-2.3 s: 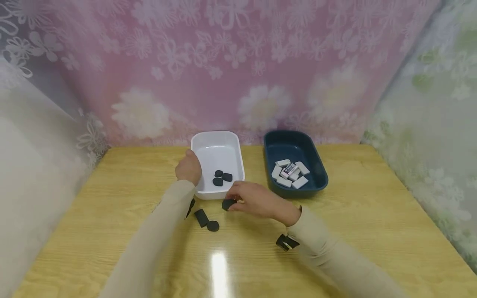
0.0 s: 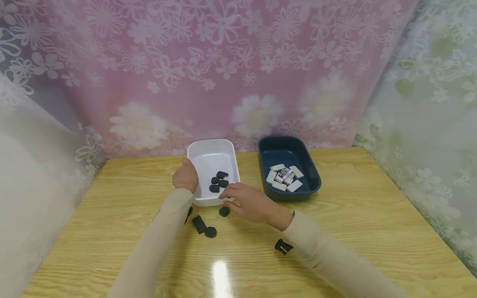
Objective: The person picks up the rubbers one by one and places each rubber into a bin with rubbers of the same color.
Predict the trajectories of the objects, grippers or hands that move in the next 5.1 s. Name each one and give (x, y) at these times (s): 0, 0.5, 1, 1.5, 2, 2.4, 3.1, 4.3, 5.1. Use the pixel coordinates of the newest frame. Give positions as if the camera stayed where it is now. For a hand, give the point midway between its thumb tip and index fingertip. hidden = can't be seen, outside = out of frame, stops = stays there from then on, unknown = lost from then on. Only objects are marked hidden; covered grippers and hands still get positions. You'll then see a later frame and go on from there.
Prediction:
black hexagonal rubber: (224, 211) (224, 214) (224, 215) (224, 215) (225, 210) (219, 187) (205, 180) (206, 184) (206, 184)
right hand: (228, 201) (228, 214) (229, 215) (230, 216) (230, 211) (224, 190) (210, 181) (219, 170) (238, 158)

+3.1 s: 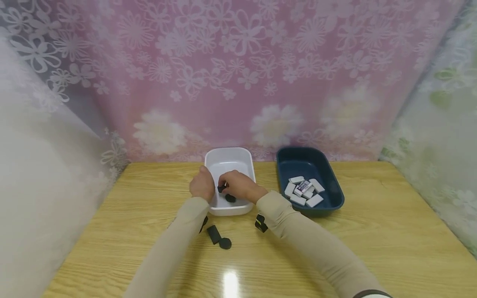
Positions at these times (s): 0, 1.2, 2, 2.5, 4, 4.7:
black rectangular rubber: hidden hidden hidden (196, 218) (193, 210) (214, 185)
left hand: (212, 175) (211, 176) (211, 178) (205, 173) (200, 211) (221, 188)
right hand: (226, 190) (235, 178) (255, 166) stops

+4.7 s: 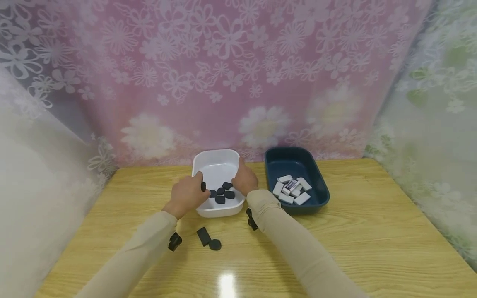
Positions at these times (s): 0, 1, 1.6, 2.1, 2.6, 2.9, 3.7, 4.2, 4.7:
black rectangular rubber: (203, 186) hidden hidden hidden (204, 199) stops
black rectangular rubber: (203, 236) (203, 236) (203, 236) (203, 236) (203, 236) (206, 241) (206, 237) (203, 199) (209, 174)
left hand: (209, 189) (217, 195) (217, 194) (212, 200) (210, 237) (214, 242) (212, 238) (214, 203) (217, 178)

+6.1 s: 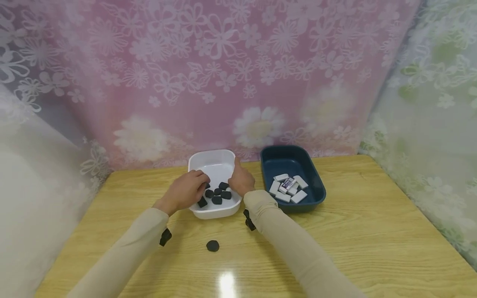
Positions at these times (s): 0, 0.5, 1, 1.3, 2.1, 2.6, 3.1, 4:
black round rubber: (212, 246) (212, 246) (212, 246) (213, 251) (213, 249) (210, 223) (205, 184) (214, 171)
left hand: (214, 186) (222, 226) (224, 248) (222, 254) (221, 250) (219, 227) (215, 188) (222, 176)

